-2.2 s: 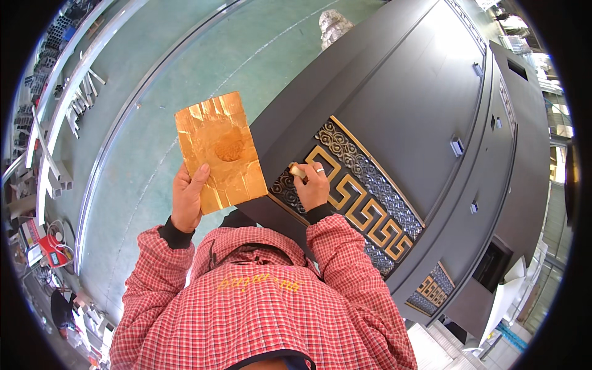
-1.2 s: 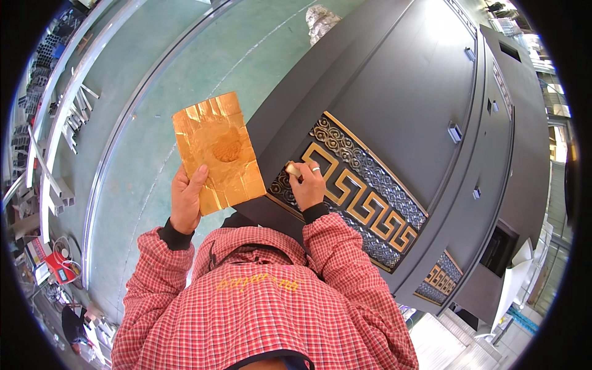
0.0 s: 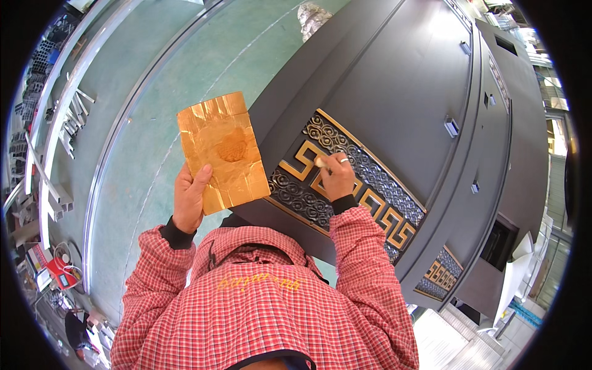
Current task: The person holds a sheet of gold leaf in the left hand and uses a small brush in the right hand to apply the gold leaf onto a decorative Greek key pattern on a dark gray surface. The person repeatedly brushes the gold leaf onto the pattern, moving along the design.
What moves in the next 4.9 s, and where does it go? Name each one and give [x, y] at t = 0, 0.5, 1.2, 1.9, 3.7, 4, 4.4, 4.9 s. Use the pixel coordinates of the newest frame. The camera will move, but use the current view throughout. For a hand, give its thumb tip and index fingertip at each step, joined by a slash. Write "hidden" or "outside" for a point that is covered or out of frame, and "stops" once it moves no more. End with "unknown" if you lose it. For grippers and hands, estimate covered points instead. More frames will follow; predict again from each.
gold leaf sheet: [223, 153] [228, 154] [260, 162] [235, 149] hidden hidden [229, 151] [239, 156]
small brush: [321, 163] [318, 162] [296, 167] [304, 160] [316, 143] [325, 155] [331, 159] [339, 161]
left hand: [206, 166]/[211, 153] [212, 167]/[217, 154] [244, 173]/[250, 159] [219, 162]/[223, 149] unknown
right hand: [319, 168]/[318, 164] [319, 166]/[317, 163] [303, 172]/[299, 161] [308, 163]/[310, 157] [319, 144]/[315, 139] [329, 155]/[325, 150] [332, 156]/[329, 155] [343, 163]/[339, 155]

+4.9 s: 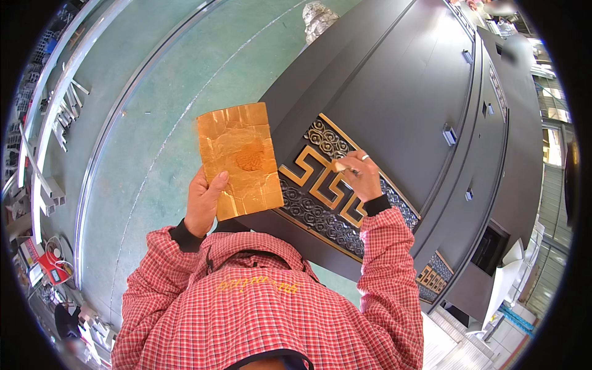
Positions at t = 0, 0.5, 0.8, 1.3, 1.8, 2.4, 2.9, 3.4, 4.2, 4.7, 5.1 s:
gold leaf sheet: [240, 160] [272, 185] [248, 201] [223, 214] [228, 212] [228, 211] [224, 208] [226, 198] [242, 177] [254, 163] [283, 165]
small brush: [339, 166] [311, 191] [335, 156] [333, 163] [338, 161] [322, 182] [316, 192] [328, 185] [317, 195] [319, 197] [351, 210]
left hand: [224, 174]/[228, 159] [256, 198]/[259, 182] [236, 218]/[235, 201] [215, 233]/[213, 217] [217, 231]/[216, 215] [216, 230]/[216, 215] [213, 227]/[214, 212] [212, 215]/[214, 201] unknown
right hand: [343, 169]/[340, 161] [320, 193]/[315, 185] [341, 159]/[336, 153] [338, 159]/[332, 157] [338, 163]/[337, 158] [320, 183]/[322, 177] [316, 192]/[318, 185] [324, 189]/[327, 183] [316, 197]/[321, 193] [319, 200]/[324, 198] [345, 217]/[356, 209]

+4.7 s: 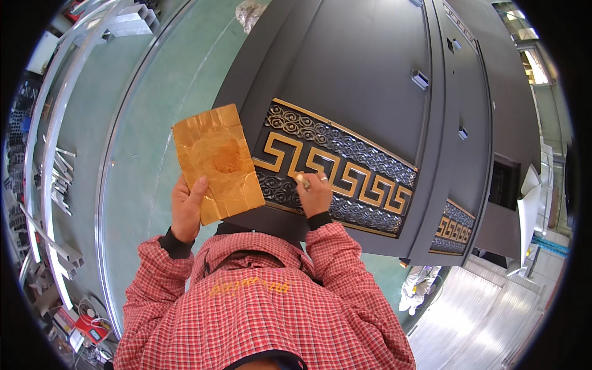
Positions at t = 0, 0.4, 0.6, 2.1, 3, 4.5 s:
gold leaf sheet: [218, 164] [246, 157] [259, 163] [245, 133] hidden [246, 132]
small brush: [302, 179] [326, 178] [302, 178] [310, 188] [319, 181] [325, 177]
left hand: [200, 178]/[204, 165] [228, 166]/[234, 153] [240, 168]/[248, 156] [226, 138]/[234, 130] unknown
right hand: [303, 182]/[307, 179] [323, 188]/[331, 176] [300, 186]/[307, 173] [313, 192]/[317, 186] [321, 185]/[323, 179] [319, 177]/[323, 172]

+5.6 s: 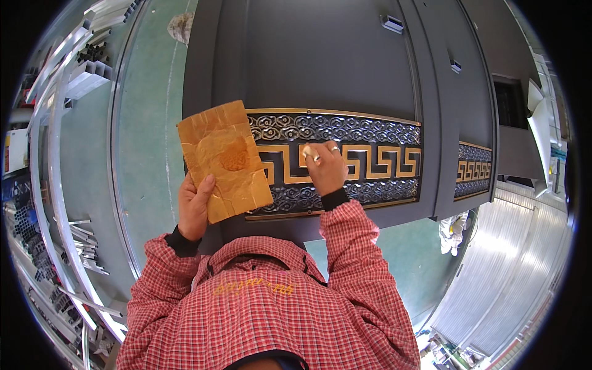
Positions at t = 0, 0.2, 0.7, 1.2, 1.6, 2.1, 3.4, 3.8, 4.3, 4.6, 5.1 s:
gold leaf sheet: [225, 161] [222, 160] [224, 161] [245, 162] [258, 164] [236, 158] stops
small brush: [310, 153] [306, 169] [323, 150] [335, 144] [300, 165] [326, 151] [328, 150] [340, 148] [336, 165] [340, 153] [339, 165]
left hand: [208, 175]/[212, 161] [207, 175]/[211, 161] [210, 175]/[214, 160] [230, 174]/[234, 159] [243, 176]/[247, 162] [221, 171]/[225, 158] stops
right hand: [309, 157]/[310, 151] [307, 167]/[306, 163] [317, 152]/[319, 147] [335, 152]/[339, 140] [304, 174]/[302, 162] [324, 156]/[327, 147] [330, 154]/[332, 148] [339, 150]/[341, 144] [337, 167]/[337, 161] [340, 157]/[341, 150] [339, 168]/[339, 162]

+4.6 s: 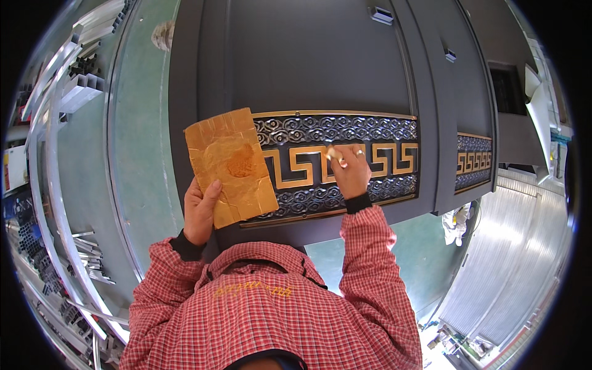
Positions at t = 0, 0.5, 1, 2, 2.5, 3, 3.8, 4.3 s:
gold leaf sheet: [231, 167] [229, 168] [228, 167] [228, 167] [225, 169] [224, 173] [254, 176] [273, 178]
small brush: [333, 154] [332, 165] [337, 181] [355, 179] [343, 178] [331, 181] [334, 179] [364, 173]
right hand: [333, 158]/[334, 150] [333, 169]/[332, 163] [338, 184]/[339, 177] [354, 181]/[356, 174] [344, 182]/[345, 173] [332, 186]/[335, 177] [338, 181]/[339, 175] [363, 175]/[366, 169]

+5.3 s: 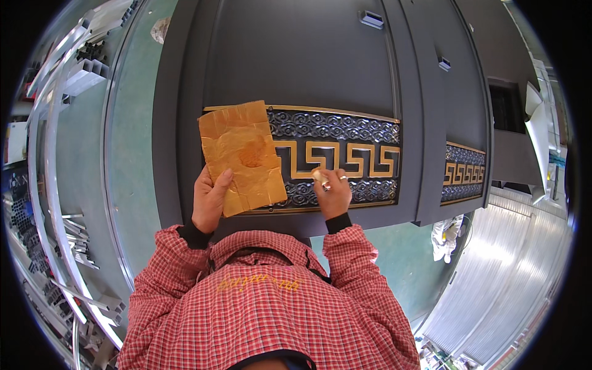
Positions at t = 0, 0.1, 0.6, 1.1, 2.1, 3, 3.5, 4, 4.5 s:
gold leaf sheet: [242, 158] [243, 158] [241, 158] [241, 157] hidden [237, 153] [255, 156] [252, 154] [242, 151]
small brush: [319, 176] [313, 177] [333, 172] [328, 168] [327, 163] [311, 151] [298, 159] [327, 152] [331, 150]
right hand: [316, 181]/[320, 173] [312, 183]/[315, 174] [330, 176]/[332, 169] [327, 172]/[329, 166] [325, 166]/[328, 160] [311, 153]/[313, 150] [302, 166]/[303, 152] [328, 157]/[329, 147] [331, 153]/[333, 145]

